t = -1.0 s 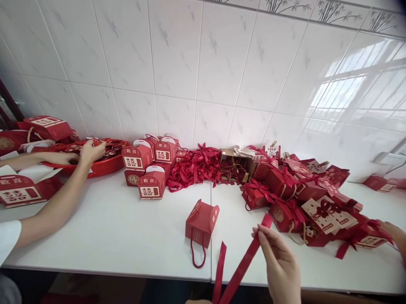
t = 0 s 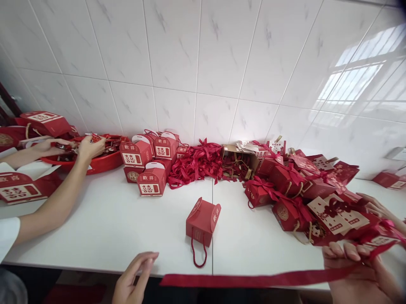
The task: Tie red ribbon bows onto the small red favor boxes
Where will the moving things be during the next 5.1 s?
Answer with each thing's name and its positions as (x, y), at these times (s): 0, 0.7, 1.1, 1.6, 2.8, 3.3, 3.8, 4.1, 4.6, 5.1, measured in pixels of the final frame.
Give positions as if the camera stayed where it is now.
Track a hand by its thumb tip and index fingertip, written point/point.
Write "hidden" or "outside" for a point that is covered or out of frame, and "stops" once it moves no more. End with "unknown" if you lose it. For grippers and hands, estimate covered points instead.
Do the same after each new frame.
small red favor box with cord handle: (202, 222) (206, 221) (210, 242) (210, 248) (210, 249) (206, 256) (211, 258) (212, 258) (215, 255) (214, 248)
red satin ribbon: (279, 279) (260, 262) (235, 265) (237, 272) hidden (210, 238) (207, 238) (205, 235) (186, 231) (226, 253)
left hand: (155, 257)/(156, 253) (202, 213)/(198, 202) (203, 229)/(205, 220) (203, 238)/(204, 226) (196, 239)/(195, 227) (188, 230)/(183, 224) (193, 237)/(187, 227) (194, 232)/(193, 228) (162, 225)/(158, 231) (207, 232)/(202, 232)
right hand: (367, 251)/(363, 256) (264, 237)/(252, 236) (235, 239)/(230, 254) (235, 247)/(236, 268) unknown

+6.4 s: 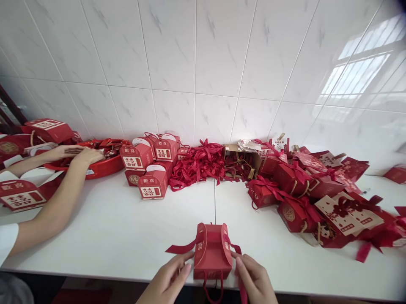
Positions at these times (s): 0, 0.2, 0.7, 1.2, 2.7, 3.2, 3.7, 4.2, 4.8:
red satin ribbon: (222, 245) (222, 245) (221, 238) (217, 235) (226, 192) (215, 210) (218, 218) (216, 228) (214, 232)
left hand: (189, 261)/(196, 252) (190, 255)/(196, 242) (183, 238)/(189, 229) unknown
right hand: (239, 260)/(230, 262) (229, 255)/(222, 259) (262, 242)/(251, 235) (268, 242)/(265, 238) (234, 195)/(228, 192) (229, 211)/(214, 213) (260, 218)/(253, 211) (248, 226)/(245, 222) (221, 237)/(221, 221)

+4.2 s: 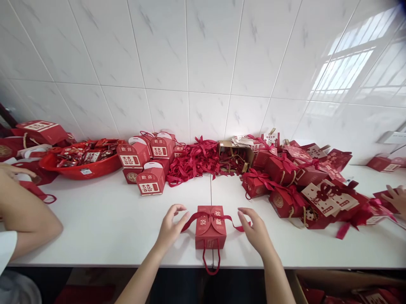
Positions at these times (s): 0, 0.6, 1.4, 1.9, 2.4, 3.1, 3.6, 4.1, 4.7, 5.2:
small red favor box with cord handle: (210, 227) (208, 226) (208, 225) (214, 230) (214, 231) (208, 235) (214, 239) stops
red satin ribbon: (211, 216) (209, 219) (210, 220) (219, 219) (215, 216) (214, 216) (211, 216) (221, 211) (214, 220) (213, 222)
left hand: (187, 213)/(185, 212) (203, 218)/(196, 213) (202, 217)/(192, 213) (216, 227)/(213, 217) (208, 214)/(209, 201) (201, 208)/(198, 216) (207, 217)/(198, 227) (223, 200)/(226, 190) (211, 223)/(212, 225) (207, 222)/(210, 227)
right hand: (240, 213)/(237, 210) (216, 222)/(215, 210) (225, 217)/(233, 230) (236, 214)/(235, 225) (222, 221)/(217, 216) (217, 214)/(214, 221) (215, 215)/(213, 221) (214, 218)/(216, 231) (217, 216)/(219, 217) (218, 223)/(214, 225)

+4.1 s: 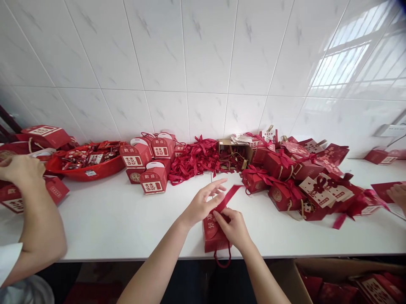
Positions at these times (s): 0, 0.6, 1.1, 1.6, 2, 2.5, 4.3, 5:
red satin ribbon: (222, 205) (216, 213) (214, 216) (217, 214) (216, 219) (215, 225) (209, 226) (210, 226)
left hand: (223, 194)/(226, 186) (213, 217)/(214, 219) (209, 216)/(211, 220) (209, 208)/(211, 210) (211, 212)/(212, 217) (210, 214)/(211, 222) (199, 223)/(209, 217) (207, 224)/(208, 221)
right hand: (215, 212)/(218, 224) (218, 210)/(220, 211) (219, 217)/(216, 219) (217, 214)/(213, 218) (225, 216)/(221, 215) (225, 230)/(225, 225) (217, 231)/(205, 232) (219, 229)/(206, 232)

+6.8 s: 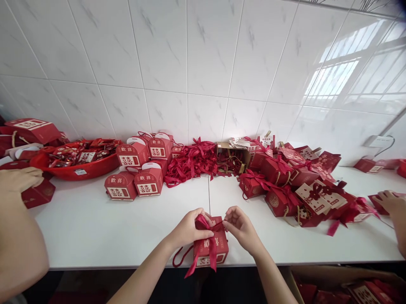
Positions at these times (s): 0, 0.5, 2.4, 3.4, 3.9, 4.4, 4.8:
small red favor box with cord handle: (211, 242) (211, 243) (292, 137) hidden hidden hidden hidden
red satin ribbon: (210, 230) (211, 229) (285, 141) hidden hidden hidden hidden
small red favor box with printed label: (148, 180) (148, 180) (148, 180) (148, 181) (180, 199) (214, 222) (215, 217)
left hand: (214, 234)/(211, 226) (216, 228)/(211, 226) (190, 230)/(184, 229) (150, 184)/(132, 177) (177, 203)/(172, 184) (190, 196)/(189, 190) (182, 201)/(183, 203)
right hand: (225, 220)/(227, 217) (219, 218)/(225, 231) (293, 161)/(342, 160) (214, 237)/(214, 223) (215, 235)/(216, 219) (215, 237)/(228, 211) (230, 229)/(233, 218)

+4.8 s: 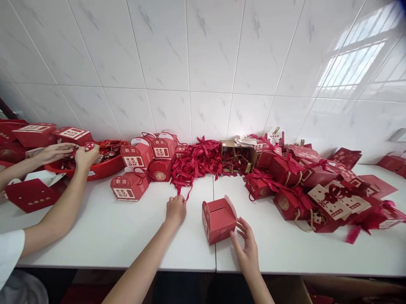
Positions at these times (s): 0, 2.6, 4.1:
small red favor box with printed label: (219, 220) (218, 220) (208, 239)
red satin ribbon: (180, 187) (283, 268) (228, 266)
left hand: (185, 202)/(187, 203) (171, 249)/(171, 241) (208, 222)/(206, 211)
right hand: (235, 234)/(238, 221) (330, 225)/(332, 234) (225, 245)/(222, 265)

